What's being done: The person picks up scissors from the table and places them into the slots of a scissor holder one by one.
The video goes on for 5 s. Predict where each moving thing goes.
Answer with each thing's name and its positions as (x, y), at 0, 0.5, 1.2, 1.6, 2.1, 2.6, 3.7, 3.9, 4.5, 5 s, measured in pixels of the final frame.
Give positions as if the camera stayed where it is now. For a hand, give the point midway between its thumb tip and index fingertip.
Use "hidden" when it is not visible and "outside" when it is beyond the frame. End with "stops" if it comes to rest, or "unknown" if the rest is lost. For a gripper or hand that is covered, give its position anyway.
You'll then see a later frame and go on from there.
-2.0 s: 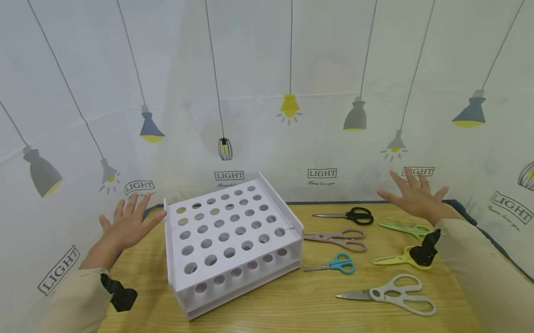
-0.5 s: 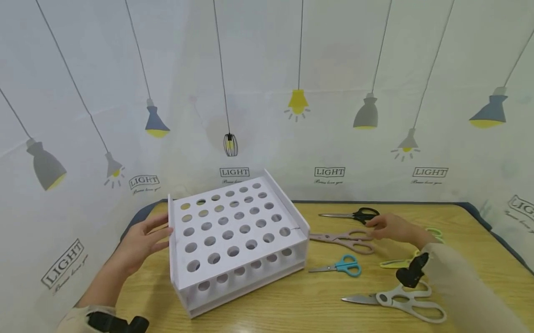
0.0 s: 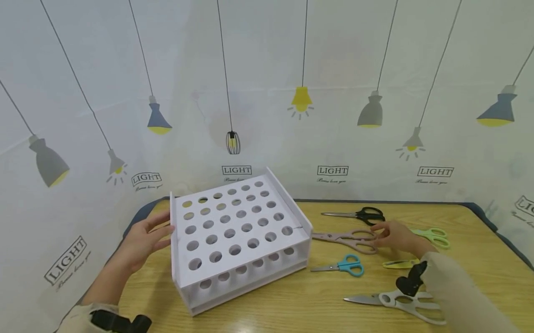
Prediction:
dusty pink kitchen scissors: (345, 240) (345, 239) (346, 239) (345, 237) (344, 230) (343, 220) (339, 209) (341, 204) (342, 186) (334, 167)
right hand: (366, 234) (364, 235) (363, 234) (363, 232) (362, 221) (360, 206) (349, 190) (350, 183) (348, 162) (340, 141)

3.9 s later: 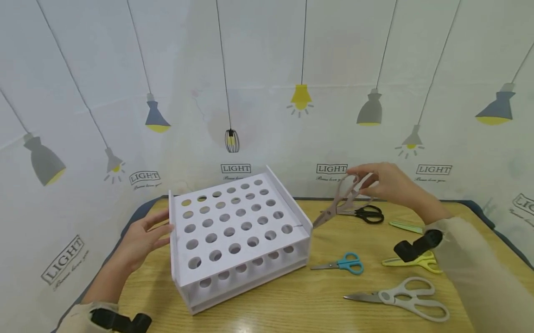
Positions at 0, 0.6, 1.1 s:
dusty pink kitchen scissors: (340, 203) (342, 184) (334, 165)
right hand: (350, 181) (348, 160) (340, 138)

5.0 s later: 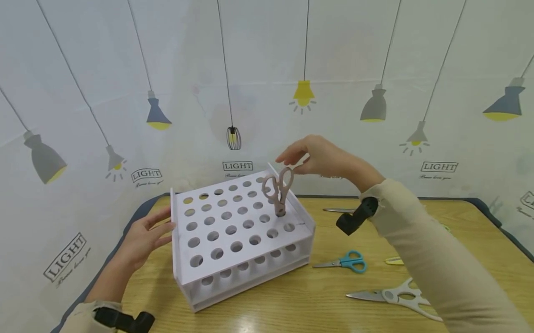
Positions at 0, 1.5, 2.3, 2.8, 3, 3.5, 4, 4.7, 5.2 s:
small blue scissors: (342, 263) (342, 263) (342, 263) (343, 262) (344, 261) (344, 261) (345, 258) (347, 255) (349, 251)
right hand: (286, 167) (351, 232) (351, 251) (350, 255) (349, 255) (350, 254) (351, 249) (354, 242) (352, 235)

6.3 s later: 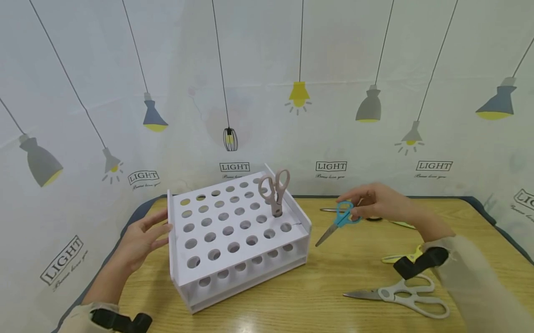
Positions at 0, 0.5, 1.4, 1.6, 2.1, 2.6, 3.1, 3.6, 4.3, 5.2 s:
small blue scissors: (340, 221) (327, 207) (269, 208) (260, 208) (247, 202) (239, 190) (244, 200) (245, 209) (242, 219) (243, 224)
right hand: (340, 205) (328, 194) (268, 195) (259, 195) (244, 189) (235, 180) (240, 188) (241, 198) (240, 209) (242, 213)

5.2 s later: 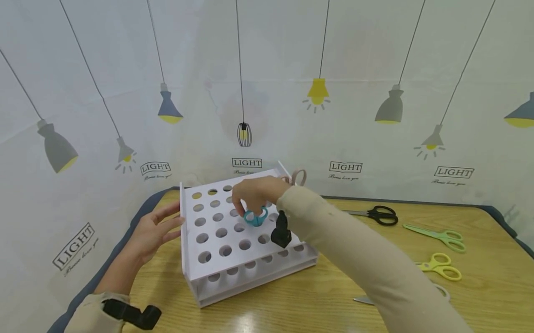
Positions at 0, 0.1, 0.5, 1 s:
right hand: (255, 211) (255, 211) (248, 210) (252, 192)

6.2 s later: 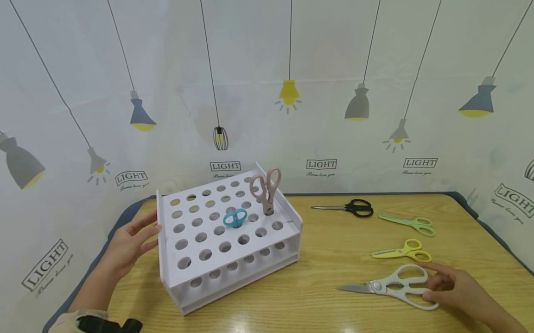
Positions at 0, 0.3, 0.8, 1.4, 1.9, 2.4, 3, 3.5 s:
white kitchen scissors: (388, 287) (389, 285) (387, 282) (385, 280) (380, 274) (371, 266) (345, 252) (303, 244)
right hand: (414, 273) (411, 270) (413, 266) (410, 258) (407, 250) (394, 240) (362, 222) (321, 212)

